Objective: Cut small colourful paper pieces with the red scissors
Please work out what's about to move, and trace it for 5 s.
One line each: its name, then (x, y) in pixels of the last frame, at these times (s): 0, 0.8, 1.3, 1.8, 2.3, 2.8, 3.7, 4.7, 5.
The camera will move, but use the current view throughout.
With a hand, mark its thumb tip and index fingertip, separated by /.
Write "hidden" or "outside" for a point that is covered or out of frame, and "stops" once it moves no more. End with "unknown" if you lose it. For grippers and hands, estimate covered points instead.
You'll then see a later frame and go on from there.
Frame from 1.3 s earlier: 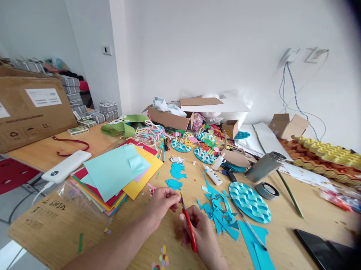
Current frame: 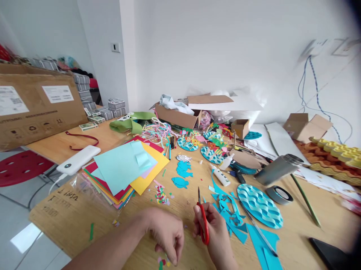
left hand: (176, 260)/(174, 268) (167, 202)/(169, 203) (167, 201)/(167, 204) (168, 201)/(169, 203) (168, 201)/(167, 204) (164, 200)/(163, 204) (166, 198)/(165, 201) (192, 207)/(191, 210) (192, 208)/(192, 209)

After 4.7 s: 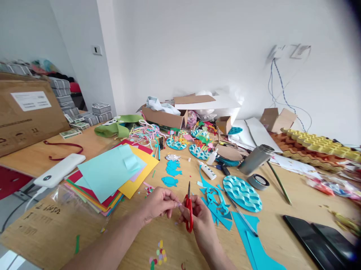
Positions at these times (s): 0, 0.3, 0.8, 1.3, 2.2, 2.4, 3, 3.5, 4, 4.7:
red scissors: (189, 207) (188, 207) (189, 207) (189, 207) (189, 207) (189, 210) (183, 215) stops
small pink paper piece: (180, 205) (179, 206) (179, 205) (180, 204) (179, 206) (179, 198) (177, 193) stops
left hand: (180, 203)/(180, 206) (180, 204)/(180, 205) (175, 200)/(177, 199) (171, 192)/(171, 196) (181, 207)/(180, 209) (180, 198)/(177, 201) (179, 191)/(173, 196) (179, 192)/(174, 198) stops
right hand: (180, 206)/(187, 206) (178, 207)/(186, 206) (178, 206)/(187, 205) (179, 206)/(188, 206) (180, 206)/(187, 206) (182, 202)/(186, 208) (176, 206)/(181, 215) stops

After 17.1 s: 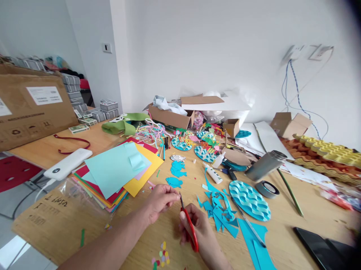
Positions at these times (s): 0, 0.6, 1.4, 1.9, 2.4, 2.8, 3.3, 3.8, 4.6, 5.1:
red scissors: (188, 221) (188, 221) (187, 220) (188, 220) (195, 213) (193, 217) (190, 215) (194, 213) (197, 210) (188, 219)
small pink paper piece: (180, 197) (180, 197) (179, 196) (179, 196) hidden hidden hidden hidden (185, 203) (182, 194)
left hand: (181, 196)/(178, 198) (182, 196)/(179, 198) (180, 194)/(177, 197) (181, 194)/(177, 197) (177, 223)/(182, 217) (169, 176)/(180, 184) (173, 181)/(189, 186) (181, 190)/(189, 194) (186, 201)/(185, 205) (183, 194)/(181, 197)
right hand: (178, 212)/(184, 220) (179, 210)/(185, 219) (178, 212)/(185, 221) (179, 212)/(186, 220) (189, 203)/(193, 215) (186, 206)/(190, 215) (184, 210)/(189, 209) (185, 208)/(191, 208) (189, 204)/(194, 209) (180, 209)/(185, 217)

